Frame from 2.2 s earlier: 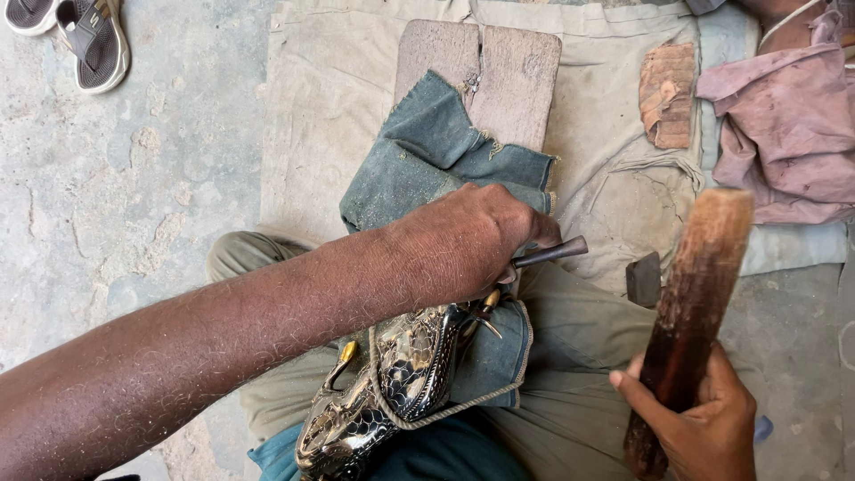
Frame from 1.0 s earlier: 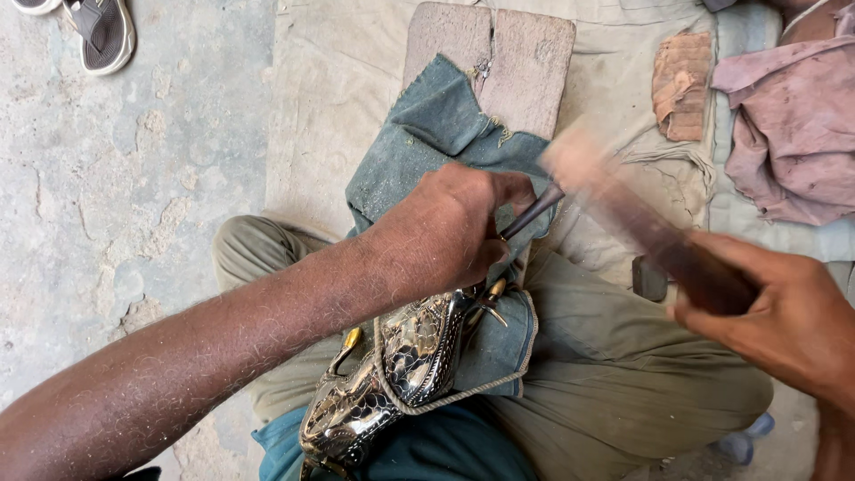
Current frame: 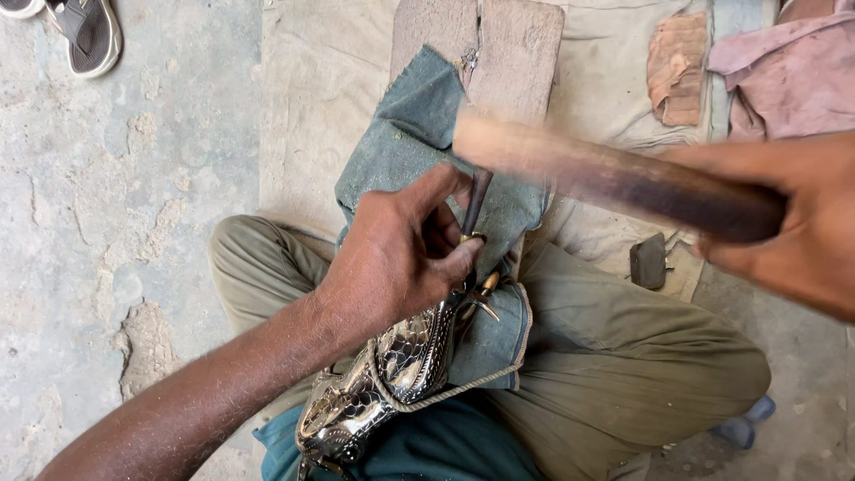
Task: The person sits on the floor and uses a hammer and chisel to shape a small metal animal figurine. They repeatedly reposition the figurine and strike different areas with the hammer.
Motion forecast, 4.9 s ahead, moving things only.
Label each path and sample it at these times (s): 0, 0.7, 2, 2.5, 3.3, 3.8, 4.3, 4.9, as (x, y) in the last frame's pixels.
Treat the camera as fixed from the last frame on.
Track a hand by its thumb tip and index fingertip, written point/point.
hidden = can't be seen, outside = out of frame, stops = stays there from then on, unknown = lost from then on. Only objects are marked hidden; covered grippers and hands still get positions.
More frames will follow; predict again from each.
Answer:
wooden mallet stick: (617, 176) (762, 154) hidden (600, 121) (629, 192) (623, 209) (629, 233) (705, 313)
dark metal chisel: (474, 206) (482, 202) (471, 209) (476, 204) (497, 201) (509, 209) (528, 221) (540, 257)
left hand: (476, 250)/(460, 211) (483, 243)/(477, 195) (479, 239)/(473, 205) (480, 235)/(470, 212) (487, 251)/(479, 214) (487, 251)/(497, 219) (492, 231)/(499, 227) (511, 271)/(526, 251)
right hand: (677, 209)/(666, 123) (689, 231)/(716, 196) unknown

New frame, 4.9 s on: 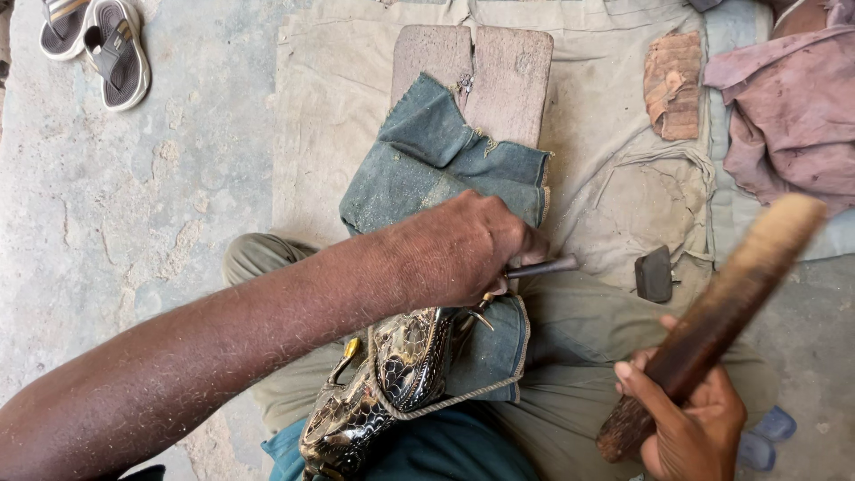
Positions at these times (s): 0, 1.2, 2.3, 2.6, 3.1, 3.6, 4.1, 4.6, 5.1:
wooden mallet stick: (712, 325) (658, 309) (605, 179) (665, 172) (629, 229) (629, 235) (673, 278) (641, 340) (615, 325)
dark metal chisel: (538, 269) (454, 253) (456, 239) (477, 224) (487, 230) (493, 230) (523, 245) (550, 277) (548, 265)
left hand: (510, 283)/(525, 264) (467, 282)/(440, 268) (466, 271)/(450, 248) (474, 268)/(459, 241) (480, 273)/(476, 232) (484, 274)/(483, 234) (492, 268)/(510, 247) (510, 275)/(509, 279) (508, 266)/(511, 267)
right hand: (624, 372)/(658, 328) (606, 367)/(631, 328) (678, 302)/(656, 216) (686, 276)/(667, 205) (675, 287)/(655, 208) (679, 305)/(675, 233) (638, 361)/(656, 319) (594, 399)/(610, 386) (597, 390)/(615, 347)

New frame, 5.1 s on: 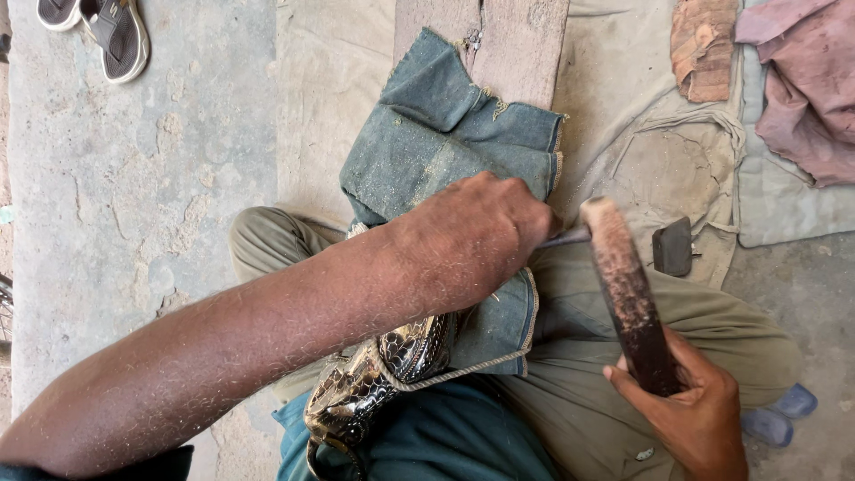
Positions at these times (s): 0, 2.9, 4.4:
wooden mallet stick: (631, 301) (640, 279) (771, 414)
dark metal chisel: (561, 238) (475, 237) (578, 274)
shiny metal animal figurine: (397, 358) (429, 320) (428, 339)
left hand: (519, 239)/(522, 241) (481, 264)/(508, 227) (527, 290)/(604, 275)
right hand: (609, 366)/(630, 323) (571, 301)/(615, 278) (622, 424)/(662, 407)

